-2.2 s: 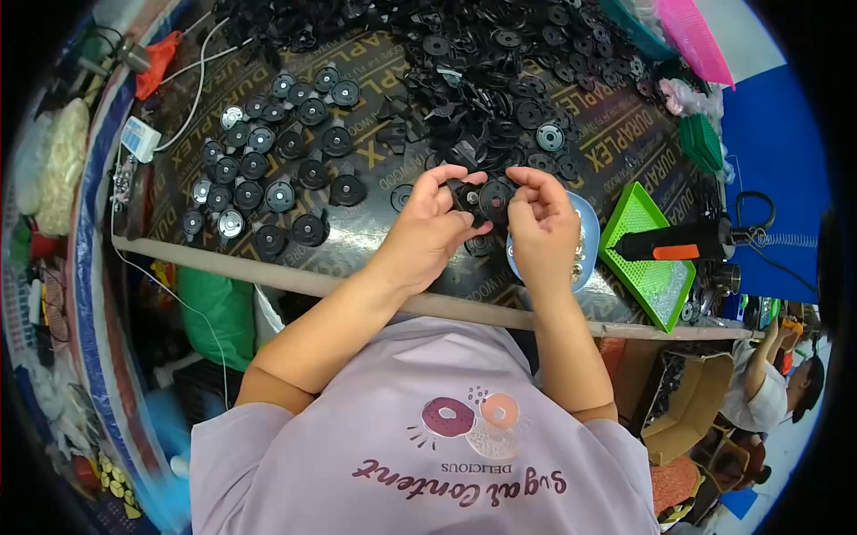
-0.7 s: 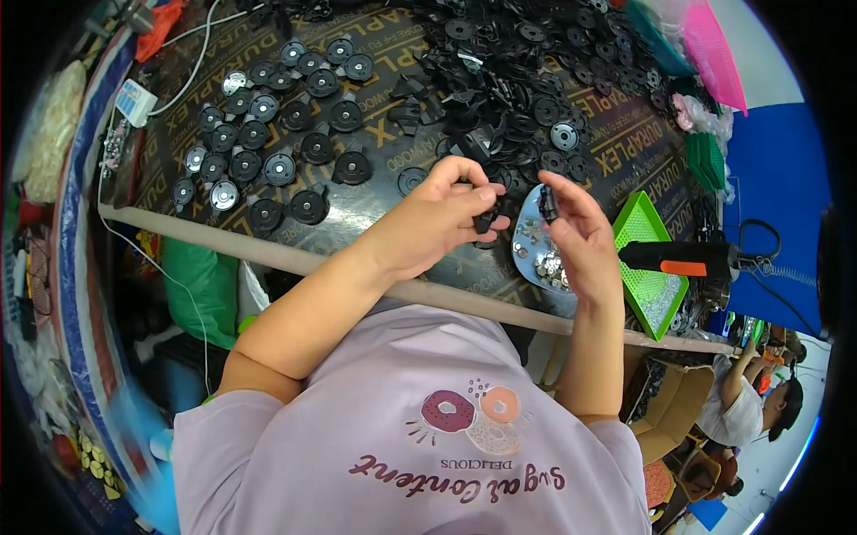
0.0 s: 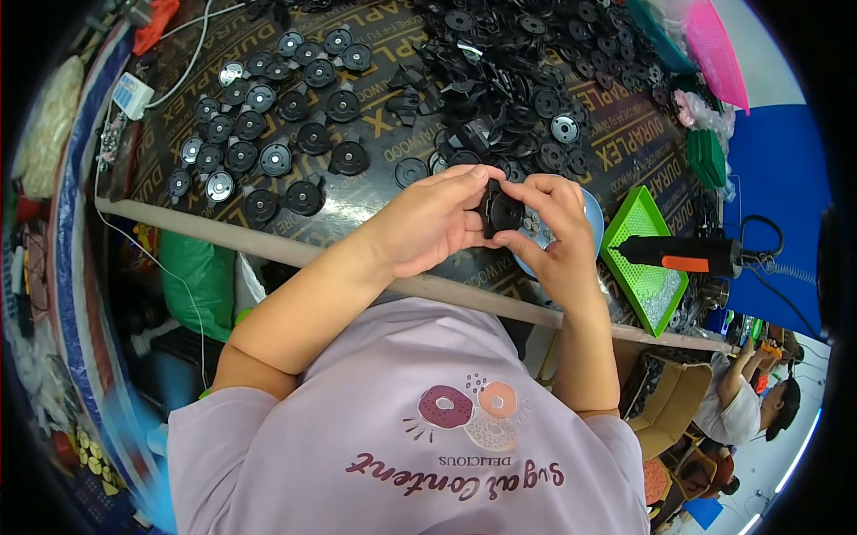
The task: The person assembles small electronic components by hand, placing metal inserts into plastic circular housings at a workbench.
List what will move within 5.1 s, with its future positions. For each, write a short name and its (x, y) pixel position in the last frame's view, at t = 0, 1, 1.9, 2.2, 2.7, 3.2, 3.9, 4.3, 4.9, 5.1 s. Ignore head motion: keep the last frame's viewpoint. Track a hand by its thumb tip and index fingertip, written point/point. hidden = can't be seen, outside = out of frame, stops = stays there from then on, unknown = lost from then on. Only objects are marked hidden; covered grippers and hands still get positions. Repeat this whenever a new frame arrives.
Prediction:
black round plastic disc housing: (503, 210) (361, 212) (345, 208) stops
black plastic base piece: hidden hidden hidden hidden hidden (480, 187) (496, 195) (510, 195) (543, 188) (549, 191)
small silver metal insert: hidden hidden hidden hidden hidden hidden (508, 216) (530, 203) (555, 219) (556, 222)
left hand: (476, 166)/(510, 176) (356, 215)/(368, 190) (420, 128)/(438, 79) (437, 128)/(436, 109) (448, 132)/(471, 109) (476, 184)/(498, 167) (499, 204)/(510, 184) (503, 190)/(520, 172) (546, 217)/(548, 215) (547, 219)/(549, 217)
right hand: (503, 240)/(512, 188) (490, 205)/(494, 169) (475, 208)/(464, 190) (551, 223)/(554, 207) (534, 228)/(537, 212) (536, 234)/(539, 225) (518, 218)/(517, 214) (537, 207)/(528, 201) (562, 220)/(554, 220) (562, 224)/(557, 221)

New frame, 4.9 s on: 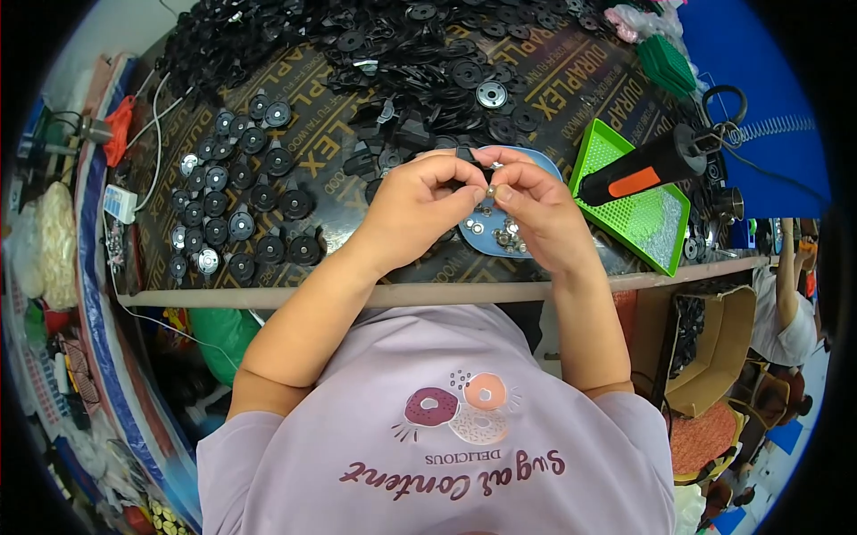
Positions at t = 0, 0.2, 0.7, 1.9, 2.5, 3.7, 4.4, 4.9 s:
black round plastic disc housing: (491, 94) (491, 94) (491, 94) (491, 94) (490, 100) (478, 132) (402, 201) (440, 190)
black plastic base piece: (466, 166) (476, 166) (479, 173) (426, 186) (401, 188) (413, 191) (415, 212) (425, 203)
small silver metal insert: (490, 191) (495, 193) (495, 198) (437, 188) (402, 184) (415, 189) (423, 196) (429, 202)
left hand: (479, 193)/(482, 190) (484, 195)/(488, 191) (482, 199)/(487, 197) (429, 187)/(428, 152) (393, 184)/(392, 157) (396, 192)/(407, 160) (409, 204)/(420, 170) (417, 205)/(423, 168)
right hand: (498, 190)/(490, 193) (503, 194)/(496, 192) (505, 199)/(498, 193) (442, 182)/(451, 183) (503, 92)/(500, 86) (483, 128)/(467, 114) (434, 200)/(406, 167) (457, 220)/(448, 154)

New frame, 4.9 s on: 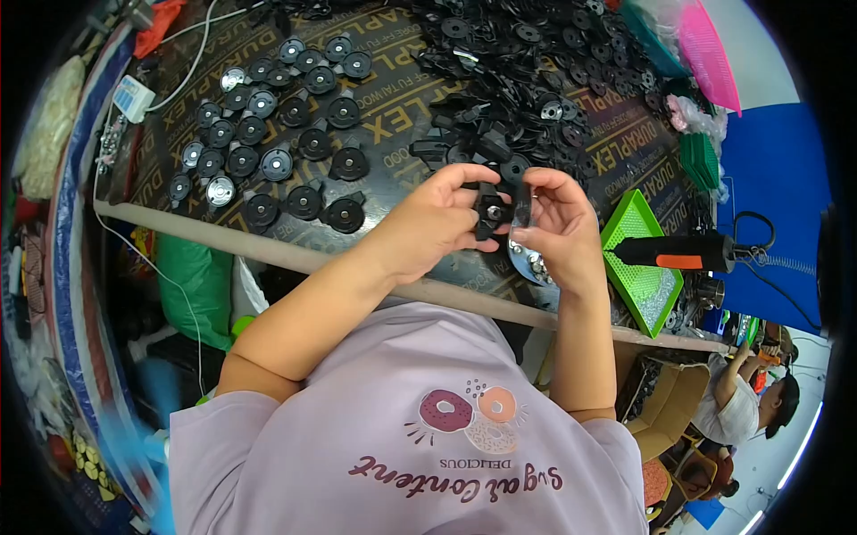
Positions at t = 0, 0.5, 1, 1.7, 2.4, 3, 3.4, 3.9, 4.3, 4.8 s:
black round plastic disc housing: (521, 207) (520, 221) (500, 217) (490, 215) (380, 97) stops
black plastic base piece: (489, 211) (491, 213) (484, 217) (473, 201) hidden hidden hidden hidden hidden hidden
black plastic base piece: hidden hidden hidden hidden hidden (488, 123) (500, 216) (475, 209) (478, 223) (484, 221)
left hand: (485, 211)/(494, 178) (489, 211)/(497, 179) (484, 219)/(501, 183) (483, 220)/(491, 181) (384, 91)/(387, 70) (477, 130)/(485, 117) (474, 215)/(493, 217) (474, 209)/(486, 198) (477, 219)/(489, 203) (480, 221)/(492, 189)
right hand: (515, 238)/(527, 176) (521, 251)/(526, 193) (512, 247)/(507, 189) (484, 244)/(490, 194) (540, 244)/(547, 228) (547, 233)/(553, 223) (514, 217)/(507, 198) (561, 241)/(569, 209) (567, 263)/(567, 231) (533, 250)/(534, 240)

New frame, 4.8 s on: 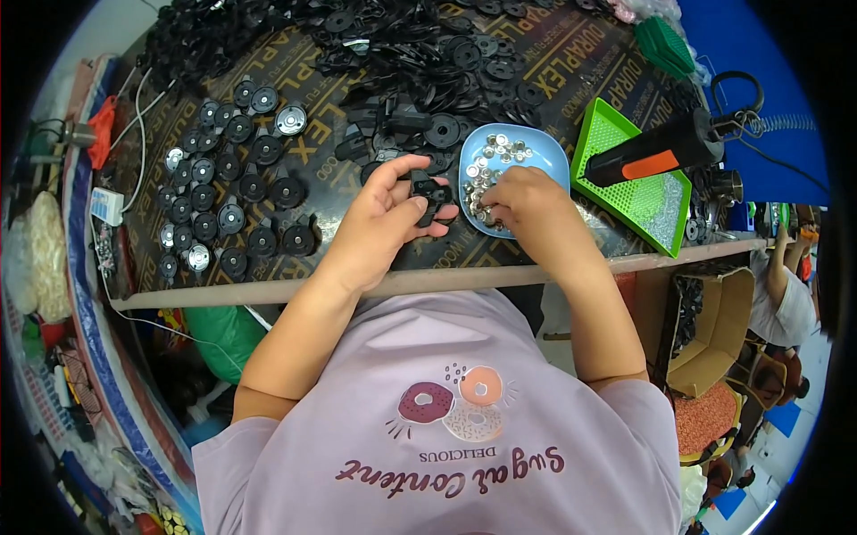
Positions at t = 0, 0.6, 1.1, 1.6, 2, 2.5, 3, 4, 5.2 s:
black plastic base piece: (430, 197) (460, 195) (454, 167) (456, 169) (447, 172) (450, 201) (445, 166) (411, 170) (378, 184)
small silver metal insert: hidden (488, 188) (474, 177) (465, 169) (470, 158) (452, 185) (461, 158) (418, 178) (388, 181)
left hand: (423, 199)/(429, 161) (471, 197)/(482, 185) (467, 183)/(470, 175) (452, 184)/(450, 129) (440, 181)/(443, 135) (440, 170)/(457, 175) (436, 168)/(441, 152) (417, 180)/(396, 147) (371, 181)/(372, 154)
right hand: (500, 205)/(496, 195) (498, 178)/(492, 174) (485, 177)/(485, 172) (478, 170)/(480, 168) (478, 164)/(482, 155) (472, 182)/(465, 169) (475, 160)/(470, 159) (431, 177)/(437, 173) (465, 142)/(461, 124)

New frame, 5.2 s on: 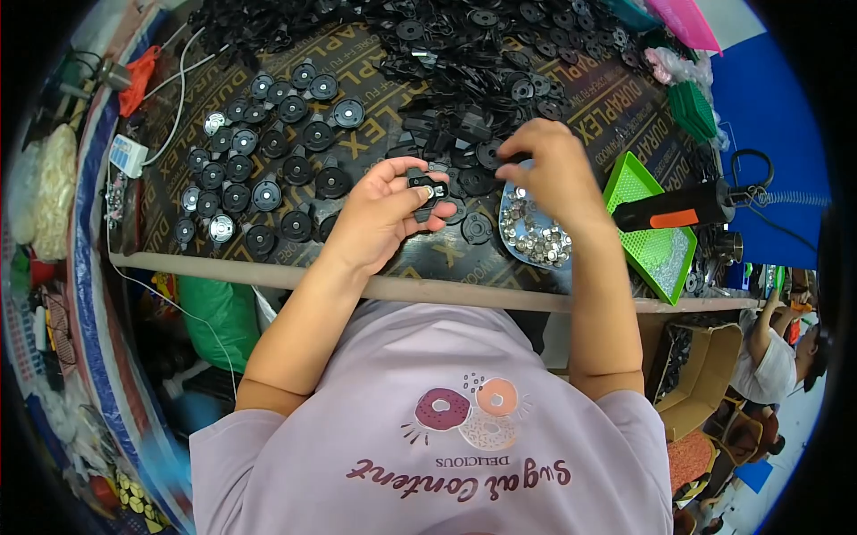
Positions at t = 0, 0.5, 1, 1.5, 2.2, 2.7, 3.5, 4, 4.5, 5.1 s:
black plastic base piece: (426, 193) (436, 190) (442, 191) (454, 194) (454, 199) (445, 200) hidden hidden hidden hidden
small silver metal insert: (435, 191) (444, 189) (449, 189) (458, 193) hidden hidden hidden hidden hidden hidden
black round plastic disc housing: (491, 155) (494, 156) (533, 145) (486, 192) (467, 200) (457, 206) (395, 167) (363, 149) stops
black round plastic disc housing: hidden hidden hidden hidden hidden hidden (463, 179) (476, 180) (490, 181) (483, 205)
left hand: (421, 189)/(425, 164) (433, 187)/(434, 163) (438, 187)/(442, 163) (446, 189)/(456, 164) (457, 201)/(467, 172) (459, 209)/(463, 180) (380, 141)/(391, 129) (424, 175)/(436, 147) (473, 179)/(479, 171) (427, 174)/(438, 155)
right hand: (510, 171)/(510, 154) (496, 166)/(504, 147) (558, 143)/(519, 119) (500, 214)/(501, 121) (473, 225)/(470, 178) (464, 235)/(454, 185) (480, 126)/(469, 116) (449, 230)/(446, 204) (510, 185)/(499, 180) (519, 192)/(522, 177)

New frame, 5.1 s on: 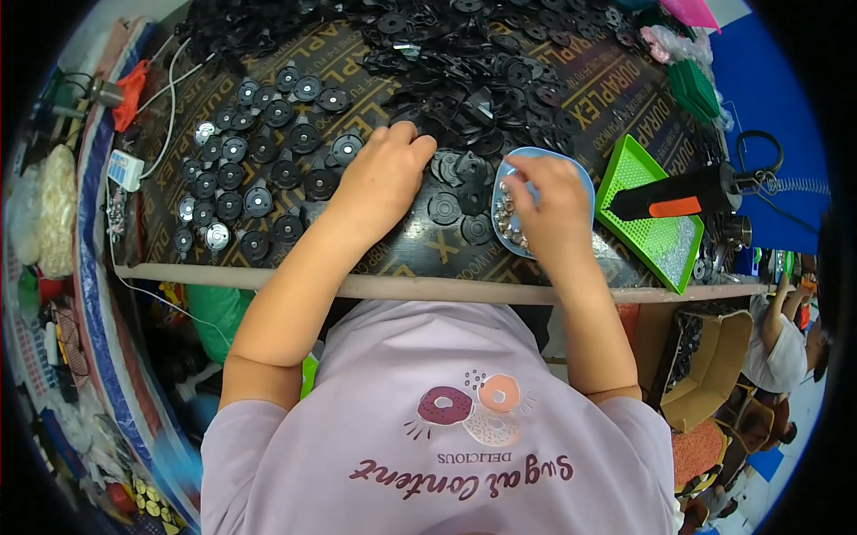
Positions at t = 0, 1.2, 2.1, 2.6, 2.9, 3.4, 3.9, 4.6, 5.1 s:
black round plastic disc housing: (474, 198) hidden hidden hidden hidden hidden hidden (439, 209) (426, 200)
black plastic base piece: hidden (478, 175) (490, 167) (498, 172) (496, 176) (481, 175) (425, 170) (400, 169) (375, 165)
small silver metal insert: hidden hidden (529, 193) (526, 194) (514, 186) (491, 181) (427, 173) (405, 166) (378, 162)
left hand: (416, 169)/(425, 149) (485, 188)/(502, 180) (507, 191)/(512, 182) (510, 199)/(514, 187) (492, 192)/(502, 158) (483, 195)/(483, 150) (430, 170)/(427, 143) (398, 164)/(392, 144) (370, 159)/(366, 140)
right hand: (511, 182)/(513, 167) (529, 207)/(535, 204) (537, 190)/(529, 191) (535, 190)/(524, 197) (525, 183)/(525, 181) (497, 181)/(497, 182) (479, 213)/(487, 202) (448, 227)/(444, 204) (444, 218)/(436, 207)

